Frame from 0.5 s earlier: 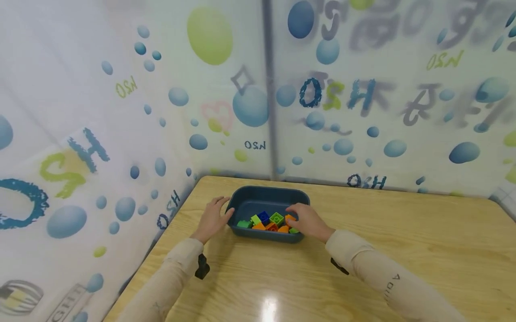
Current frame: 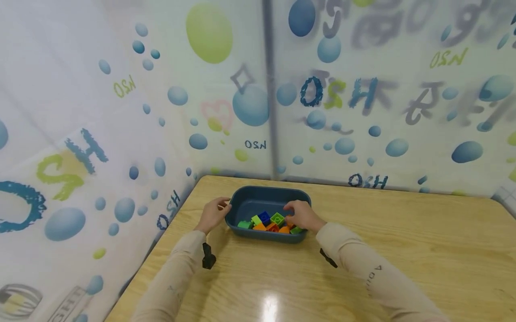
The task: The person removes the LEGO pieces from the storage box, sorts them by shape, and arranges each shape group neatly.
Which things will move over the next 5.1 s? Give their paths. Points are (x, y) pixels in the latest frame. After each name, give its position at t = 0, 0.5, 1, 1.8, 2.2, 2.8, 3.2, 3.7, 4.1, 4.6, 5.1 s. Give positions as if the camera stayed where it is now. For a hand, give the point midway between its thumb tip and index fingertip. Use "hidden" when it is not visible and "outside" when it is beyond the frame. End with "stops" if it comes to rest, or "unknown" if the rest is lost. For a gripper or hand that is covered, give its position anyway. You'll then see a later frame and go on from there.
orange LEGO brick: (289, 220) (289, 220) (287, 220) (285, 217) (279, 213) (256, 235) (250, 259) stops
right hand: (281, 215) (281, 217) (279, 221) (278, 218) (273, 212) (251, 231) (243, 253) stops

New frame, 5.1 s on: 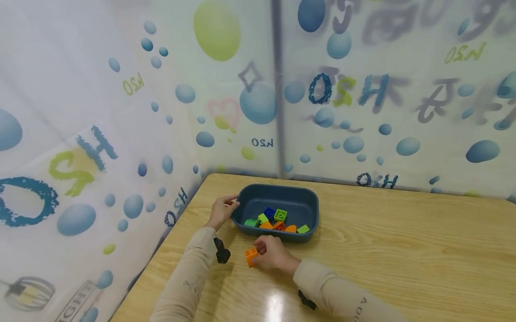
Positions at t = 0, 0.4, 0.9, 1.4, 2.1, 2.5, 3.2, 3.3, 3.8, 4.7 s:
orange LEGO brick: (252, 257) (250, 252) (248, 250) (241, 248) stops
right hand: (248, 254) (247, 250) (242, 251) (236, 248) (239, 248) (252, 240) (271, 224) stops

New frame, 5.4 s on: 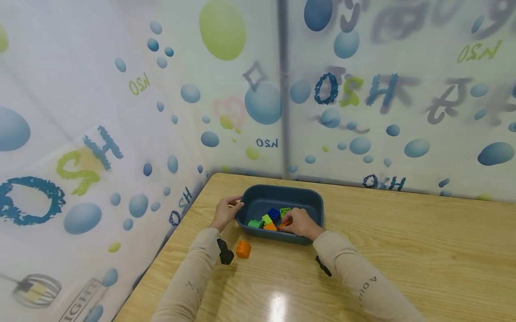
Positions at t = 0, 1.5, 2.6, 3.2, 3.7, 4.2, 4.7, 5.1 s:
orange LEGO brick: (285, 224) (270, 239) (262, 261) stops
right hand: (277, 227) (264, 237) (257, 259) (261, 261) (259, 259) (259, 260) (259, 256) (263, 255)

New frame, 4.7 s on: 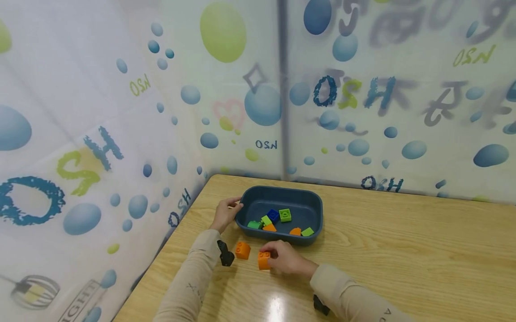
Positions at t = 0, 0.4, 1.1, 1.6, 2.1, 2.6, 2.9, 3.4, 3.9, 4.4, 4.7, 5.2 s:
right hand: (259, 257) (263, 256) (261, 253) (259, 257) (255, 257) (257, 256) (257, 256) (260, 256) (261, 256) (262, 253) (269, 242) (283, 223)

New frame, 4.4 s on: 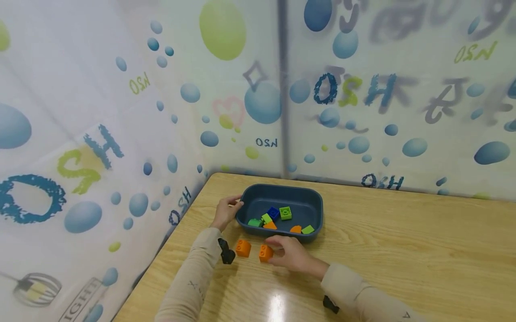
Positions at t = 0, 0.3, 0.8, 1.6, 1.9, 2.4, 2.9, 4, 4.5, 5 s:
orange LEGO brick: (296, 230) (296, 230) (296, 230) (294, 228) (290, 226) (289, 225) (288, 223) (288, 220) (284, 219) (279, 237)
right hand: (263, 251) (270, 240) (284, 221) (286, 228) (283, 225) (281, 222) (280, 223) (280, 218) (276, 216) (273, 233)

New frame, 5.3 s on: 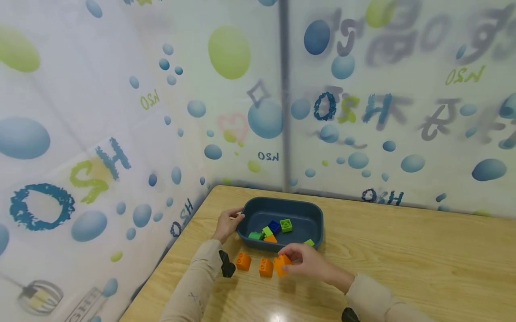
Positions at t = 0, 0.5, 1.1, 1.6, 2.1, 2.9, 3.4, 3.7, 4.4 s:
orange LEGO brick: (282, 265) (289, 284) (292, 277) (292, 275) stops
right hand: (277, 263) (284, 281) (288, 276) (283, 274) (280, 277) (285, 273) stops

